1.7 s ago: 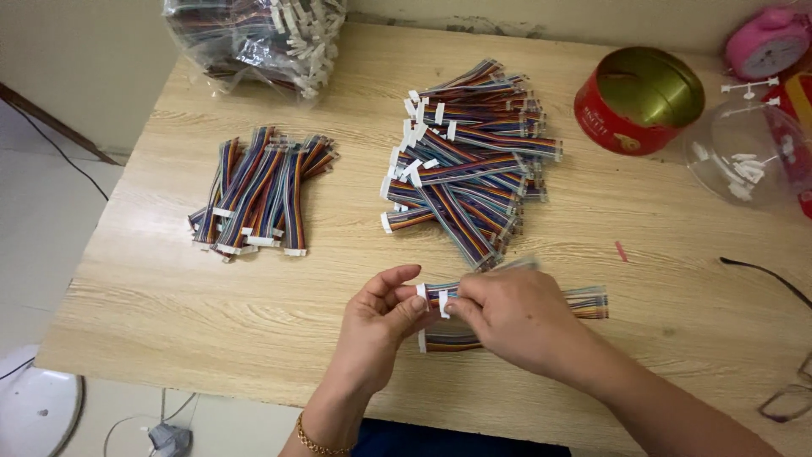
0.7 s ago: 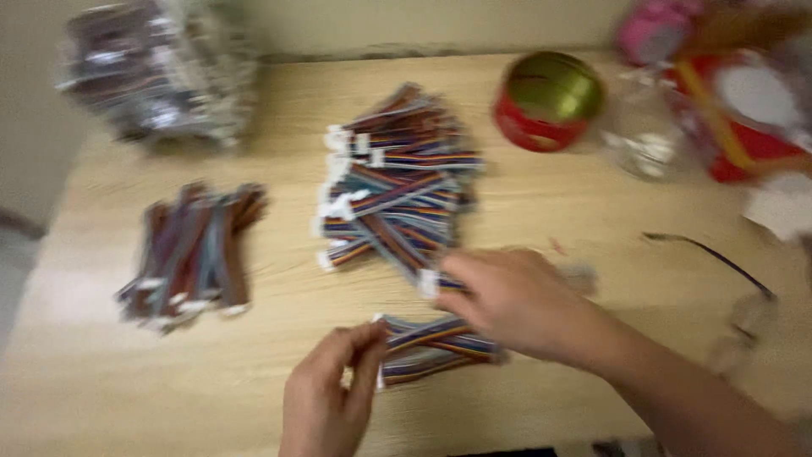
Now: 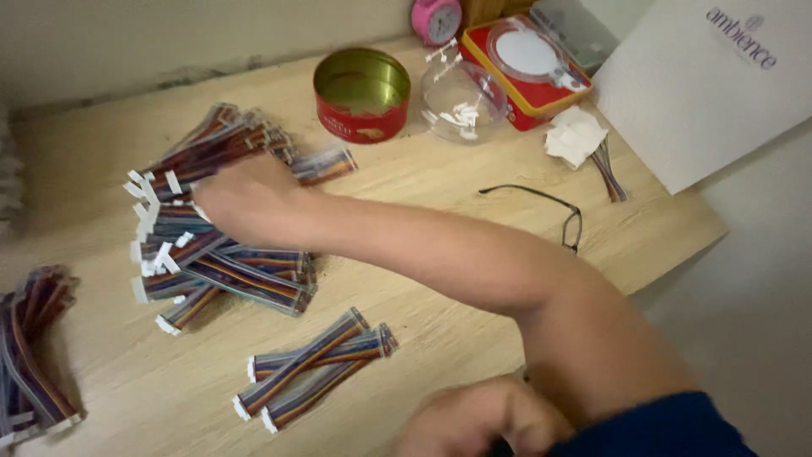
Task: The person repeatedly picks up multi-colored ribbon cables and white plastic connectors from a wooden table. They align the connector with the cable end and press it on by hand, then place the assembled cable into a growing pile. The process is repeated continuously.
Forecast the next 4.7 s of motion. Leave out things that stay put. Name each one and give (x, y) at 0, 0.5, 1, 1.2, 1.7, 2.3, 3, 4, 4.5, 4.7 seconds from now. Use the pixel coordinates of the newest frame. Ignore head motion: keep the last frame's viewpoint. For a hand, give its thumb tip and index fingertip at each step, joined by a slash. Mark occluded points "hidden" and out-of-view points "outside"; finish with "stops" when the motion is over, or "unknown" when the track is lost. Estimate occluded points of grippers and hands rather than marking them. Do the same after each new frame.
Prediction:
stacked rainbow ribbon cables with white connectors: (279, 180) hidden hidden hidden (424, 191) (460, 241) (381, 305) (323, 346) (308, 354) (312, 358)
rainbow ribbon cable with white connector: (208, 241) (208, 241) (208, 241) (208, 241) (208, 241) (232, 222) (261, 237) (324, 294) (332, 303) (340, 301)
small pink plastic strip: (414, 230) (414, 230) (414, 230) (414, 230) (414, 230) hidden hidden (271, 335) (269, 340) (268, 343)

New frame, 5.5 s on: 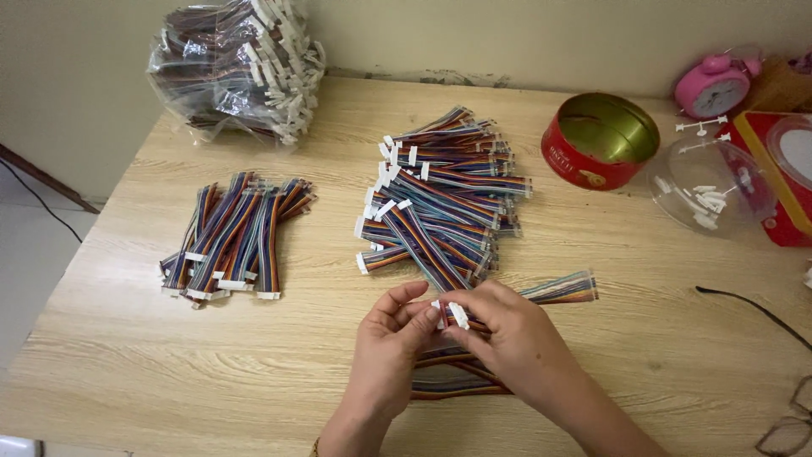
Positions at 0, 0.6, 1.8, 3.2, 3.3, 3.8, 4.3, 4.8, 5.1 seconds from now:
stacked rainbow ribbon cables with white connectors: (490, 338) (492, 334) (493, 339) (490, 340) (492, 341) (506, 339) (563, 367) (502, 349) (505, 347)
rainbow ribbon cable with white connector: (520, 297) (525, 297) (517, 302) (524, 299) (526, 300) (513, 305) (503, 329) (519, 310) (520, 309)
right hand: (449, 335)/(444, 297) (454, 336)/(446, 301) (450, 338)/(448, 305) (454, 345)/(449, 310) (456, 346)/(449, 309) (462, 333)/(455, 293) (511, 364)/(495, 330) (469, 352)/(450, 302) (461, 347)/(458, 308)

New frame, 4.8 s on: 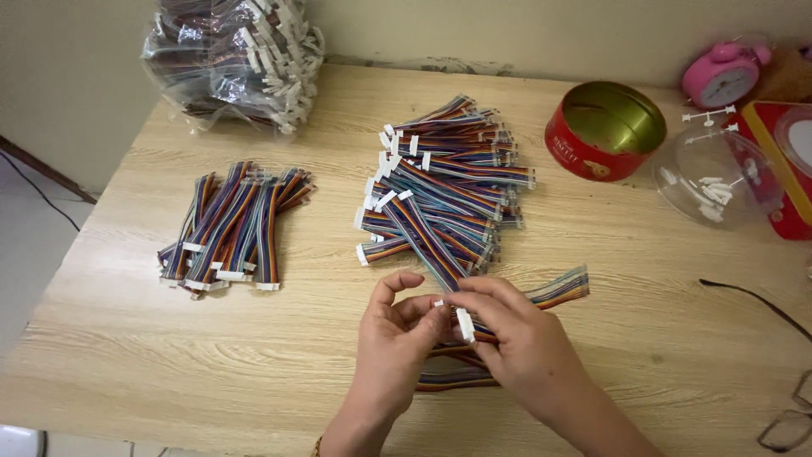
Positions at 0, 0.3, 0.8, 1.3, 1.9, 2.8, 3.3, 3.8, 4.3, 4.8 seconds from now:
stacked rainbow ribbon cables with white connectors: (502, 340) (506, 338) (501, 344) (508, 336) (512, 336) (524, 350) (525, 341) (515, 319) (513, 320) (553, 326)
rainbow ribbon cable with white connector: (520, 301) (521, 300) (524, 305) (517, 305) (526, 302) (513, 300) (517, 306) (500, 331) (520, 310) (474, 306)
left hand: (436, 309)/(419, 280) (439, 308)/(422, 275) (446, 315)/(430, 282) (441, 310)/(429, 281) (451, 316)/(443, 291) (438, 308)/(425, 286) (440, 310)/(427, 287) (461, 325)/(442, 295) (446, 318)/(436, 293) (416, 314)/(415, 297)
right hand: (469, 343)/(450, 293) (461, 338)/(458, 300) (464, 353)/(448, 307) (461, 337)/(457, 304) (466, 336)/(462, 298) (484, 360)/(476, 302) (473, 346)/(478, 317) (478, 329)/(463, 295) (480, 326)/(477, 298) (518, 319)/(508, 289)

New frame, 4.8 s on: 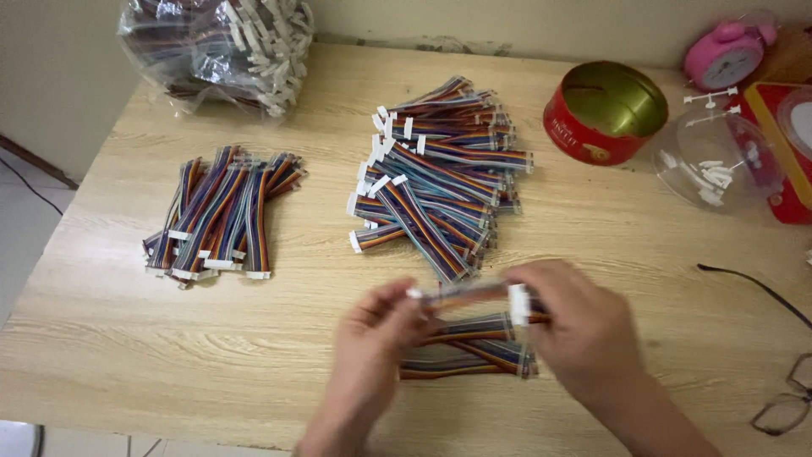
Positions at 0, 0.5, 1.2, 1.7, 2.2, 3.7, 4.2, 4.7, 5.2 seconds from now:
stacked rainbow ribbon cables with white connectors: (556, 315) (504, 291) (489, 306) (508, 318) (523, 325) (495, 340) (505, 331) stops
rainbow ribbon cable with white connector: (472, 293) (360, 265) (368, 269) (475, 283) (485, 285) (504, 302) (503, 298) (514, 295) (513, 297)
left hand: (412, 302)/(412, 284) (298, 307)/(296, 291) (315, 312)/(311, 296) (428, 310)/(424, 294) (438, 309)/(434, 293) (438, 314)/(420, 290) (434, 310)/(423, 286) (441, 314)/(423, 285) (440, 315)/(423, 285)
right hand: (519, 307)/(510, 277) (444, 298)/(438, 284) (462, 299)/(451, 290) (473, 317)/(468, 315) (484, 323)/(475, 307) (459, 346)/(443, 301) (459, 332)/(448, 298) (463, 346)/(437, 300) (458, 338)/(445, 306)

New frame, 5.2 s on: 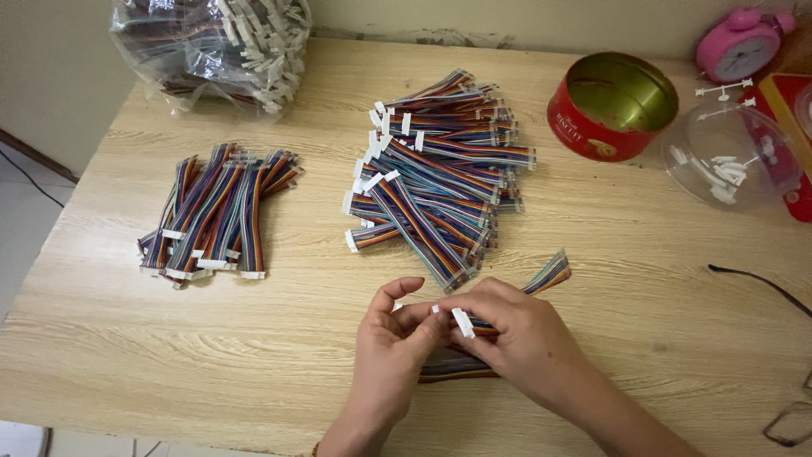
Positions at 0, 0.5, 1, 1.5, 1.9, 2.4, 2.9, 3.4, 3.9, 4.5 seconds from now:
stacked rainbow ribbon cables with white connectors: (499, 333) (502, 332) (500, 341) (512, 345) (503, 342) (503, 339) (517, 342) (512, 344) (509, 347) (501, 340)
left hand: (437, 314)/(421, 284) (437, 311)/(421, 284) (440, 317)/(424, 291) (442, 320)/(434, 296) (440, 318)/(438, 294) (443, 317)/(439, 292) (439, 317)/(427, 282) (437, 316)/(422, 282) (439, 314)/(426, 286) (443, 313)/(444, 298)
right hand: (454, 337)/(442, 305) (457, 336)/(451, 302) (465, 354)/(443, 304) (467, 356)/(444, 309) (461, 349)/(445, 307) (456, 340)/(443, 304) (468, 353)/(443, 301) (467, 359)/(439, 304) (459, 359)/(442, 309) (458, 338)/(447, 298)

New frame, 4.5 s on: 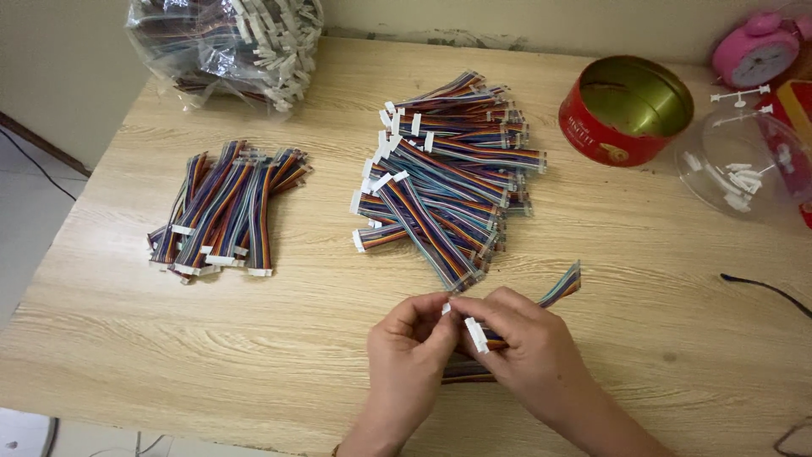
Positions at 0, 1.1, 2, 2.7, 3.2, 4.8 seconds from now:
stacked rainbow ribbon cables with white connectors: (510, 344) (507, 334) (552, 319) (553, 322) (555, 320) (546, 322)
rainbow ribbon cable with white connector: (524, 308) (515, 304) (507, 303) (510, 308) (467, 322) (455, 316)
left hand: (451, 315)/(452, 300) (439, 309)/(455, 305) (448, 318)/(458, 315) (457, 319)/(466, 314) (452, 315)/(464, 309) (425, 314)/(431, 305)
right hand: (466, 340)/(456, 300) (462, 340)/(449, 297) (473, 322)/(490, 319) (477, 324)/(489, 319) (476, 324)/(500, 325) (474, 330)/(478, 320)

